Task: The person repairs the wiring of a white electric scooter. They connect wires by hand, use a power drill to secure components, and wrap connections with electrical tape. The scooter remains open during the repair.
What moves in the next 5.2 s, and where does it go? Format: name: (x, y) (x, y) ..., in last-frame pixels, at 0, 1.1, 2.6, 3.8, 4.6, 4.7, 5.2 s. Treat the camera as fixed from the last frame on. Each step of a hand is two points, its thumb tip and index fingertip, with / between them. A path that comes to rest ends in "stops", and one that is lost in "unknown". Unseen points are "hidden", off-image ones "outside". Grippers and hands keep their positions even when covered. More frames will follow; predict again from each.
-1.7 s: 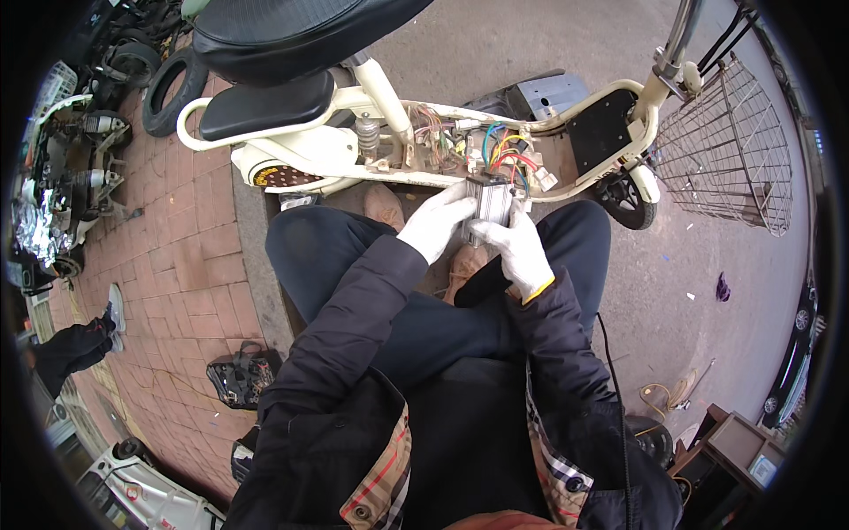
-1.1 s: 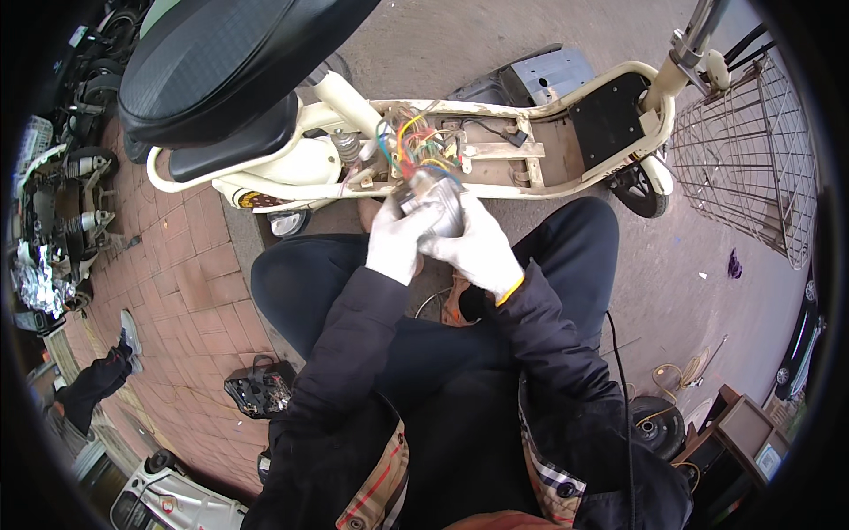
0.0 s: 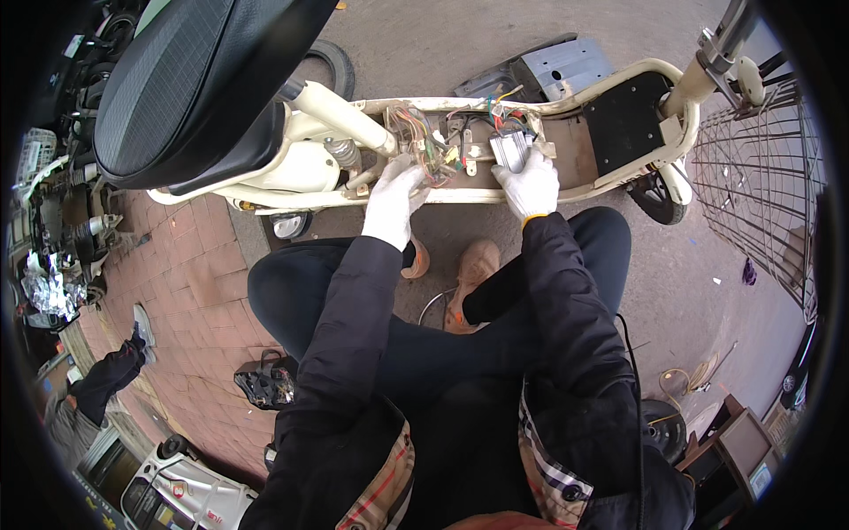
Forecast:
multicolored wiring harness with connectors: (418, 140) (431, 140) (419, 123) (424, 136) stops
left hand: (415, 167)/(408, 156) (420, 161)/(417, 139) (408, 169)/(404, 153) (418, 168)/(418, 150) (400, 155)/(412, 146) stops
right hand: (499, 169)/(533, 154) (466, 176)/(463, 166) (502, 71)/(501, 65) (451, 203)/(451, 178) (431, 178)/(431, 164) (434, 172)/(433, 163) (447, 165)/(441, 162)

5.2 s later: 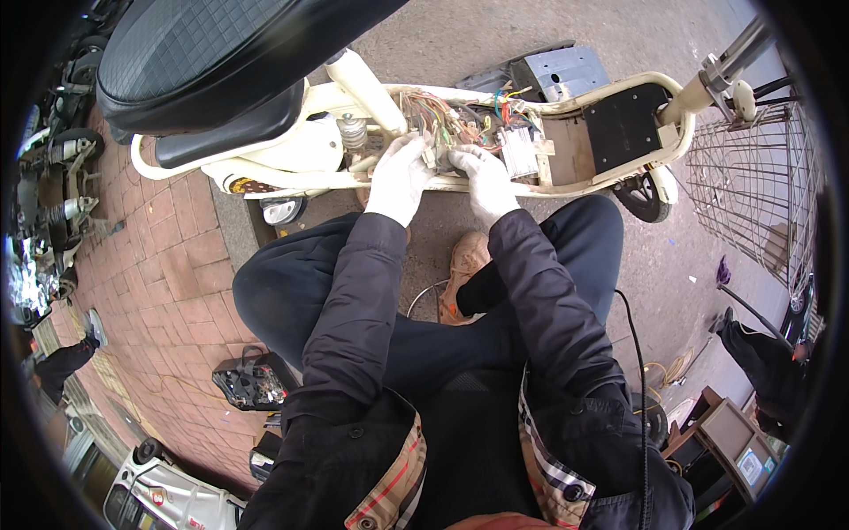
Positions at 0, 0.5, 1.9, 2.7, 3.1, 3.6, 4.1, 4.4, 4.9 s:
left hand: (416, 140)/(420, 131) (435, 129)/(435, 121) (436, 126)/(440, 126) (435, 125)/(436, 124) (419, 125)/(429, 120) (423, 124)/(435, 123) (428, 128)/(437, 126) (428, 129)/(435, 129) (413, 135)/(434, 131)
right hand: (456, 155)/(449, 152) (456, 157)/(450, 154) (444, 191)/(446, 193) (435, 188)/(443, 190) (442, 176)/(448, 169) (433, 165)/(437, 156) (432, 162)/(431, 158) (435, 183)/(438, 187) (468, 171)/(465, 171)

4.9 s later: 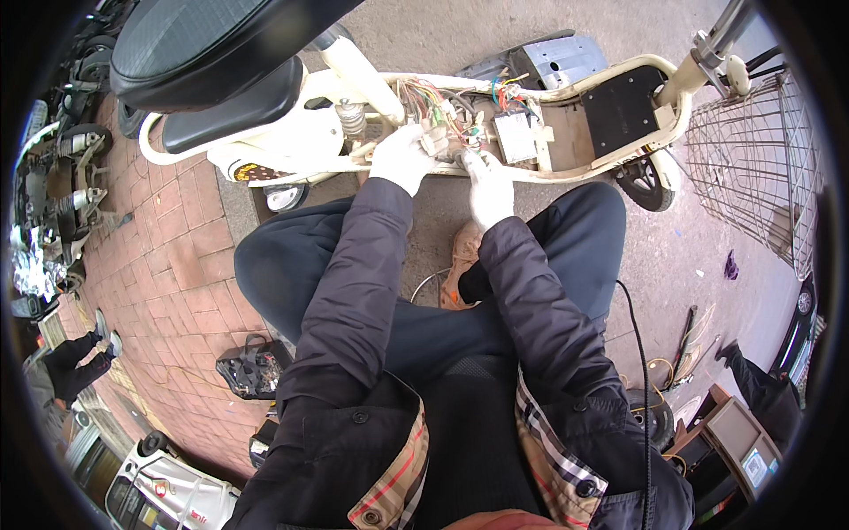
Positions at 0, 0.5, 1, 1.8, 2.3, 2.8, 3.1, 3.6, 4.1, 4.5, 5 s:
left hand: (412, 122)/(432, 118) (421, 140)/(434, 125) (415, 128)/(423, 118) (426, 125)/(433, 124) (426, 124)/(435, 122) (425, 124)/(437, 125) (423, 115)/(432, 118) (412, 153)/(437, 131) (412, 151)/(422, 143) (434, 130)/(443, 124) (409, 101)/(416, 106)
right hand: (465, 155)/(463, 156) (443, 172)/(444, 166) (428, 137)/(424, 136) (439, 143)/(431, 147) (435, 135)/(433, 144) (438, 138)/(437, 148) (438, 174)/(433, 175) (466, 172)/(475, 155) (440, 181)/(455, 155) (459, 192)/(459, 189) (494, 167)/(483, 169)

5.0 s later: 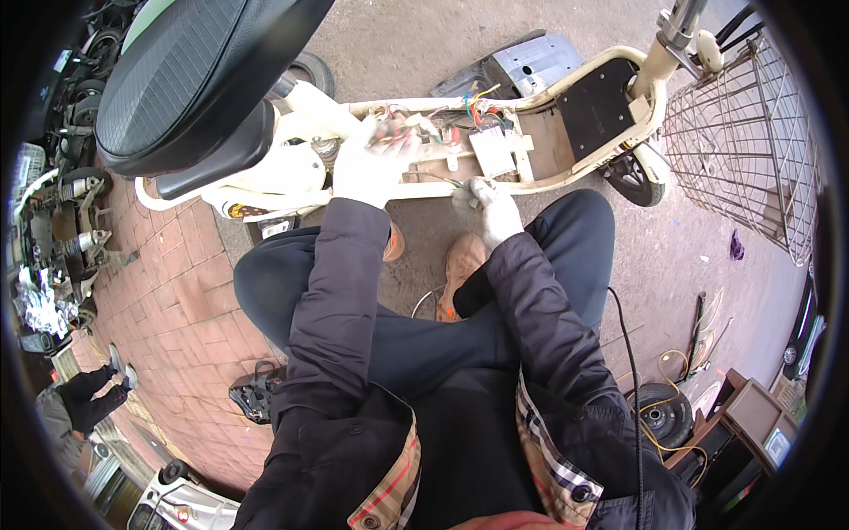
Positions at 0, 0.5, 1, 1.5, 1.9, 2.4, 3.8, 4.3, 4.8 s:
multicolored wiring harness with connectors: (405, 130) (388, 141) stops
left hand: (381, 130)/(389, 133) (372, 164)/(379, 159) (367, 160)/(375, 155) (391, 165)/(388, 158) (400, 175)/(389, 161) (375, 162)/(380, 158) (401, 189)/(414, 176) (382, 170)/(385, 168) (355, 163)/(361, 158)
right hand: (475, 183)/(464, 186) (479, 179)/(475, 175) (475, 174)/(477, 163) (488, 186)/(503, 162) (443, 196)/(445, 178) (425, 188)/(427, 173) (435, 181)/(442, 154) (431, 180)/(436, 154) (444, 176)/(463, 147)

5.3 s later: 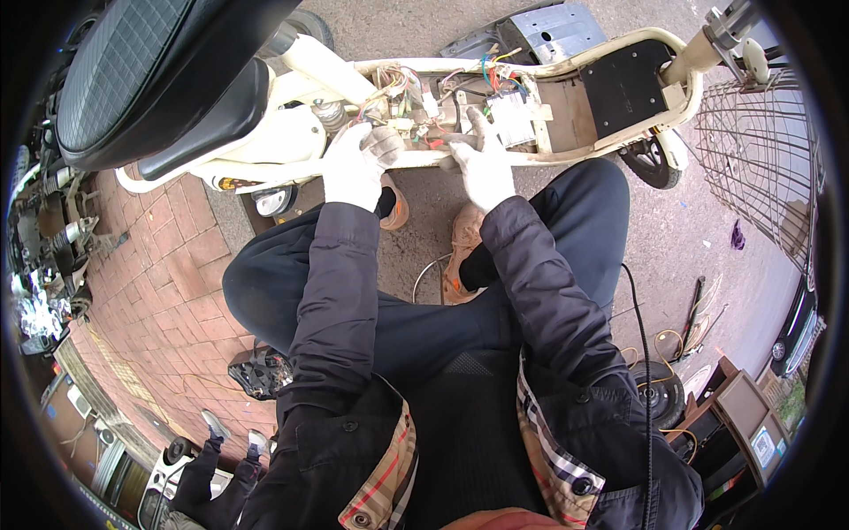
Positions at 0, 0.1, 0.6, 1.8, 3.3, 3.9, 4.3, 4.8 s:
multicolored wiring harness with connectors: (399, 102) (399, 102) (406, 100) (408, 101) (404, 97) (404, 94) (411, 96) (409, 86)
left hand: (359, 127)/(368, 126) (360, 127)/(369, 126) (386, 130)/(395, 121) (407, 135)/(406, 123) (410, 120)/(407, 114) (405, 117)/(411, 107) (395, 120)/(400, 109) (410, 110)/(414, 92)
right hand: (455, 145)/(468, 115) (447, 149)/(458, 118) (450, 130)/(451, 115) (463, 138)/(461, 127) (438, 128)/(432, 124) (414, 104)/(420, 96) (436, 95)/(433, 89) (442, 101)/(438, 84)

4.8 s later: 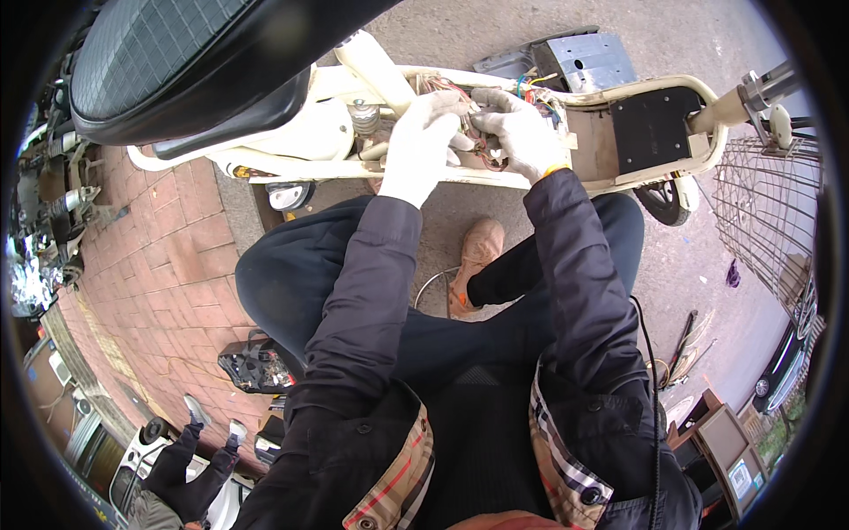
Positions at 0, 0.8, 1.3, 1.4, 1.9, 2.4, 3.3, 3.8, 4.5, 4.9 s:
left hand: (448, 124)/(452, 105) (451, 127)/(454, 107) (462, 124)/(462, 109) (461, 126)/(460, 111) (463, 145)/(458, 137) (495, 197)/(491, 161) (473, 135)/(471, 111) (453, 128)/(449, 112) (492, 165)/(497, 139) (451, 159)/(453, 133)
right hand: (479, 118)/(475, 100) (490, 100)/(485, 82) (495, 97)/(486, 80) (497, 95)/(490, 79) (501, 98)/(492, 81) (488, 121)/(487, 98) (511, 117)/(503, 102) (507, 123)/(498, 110) (502, 131)/(496, 117) (502, 132)/(502, 106)

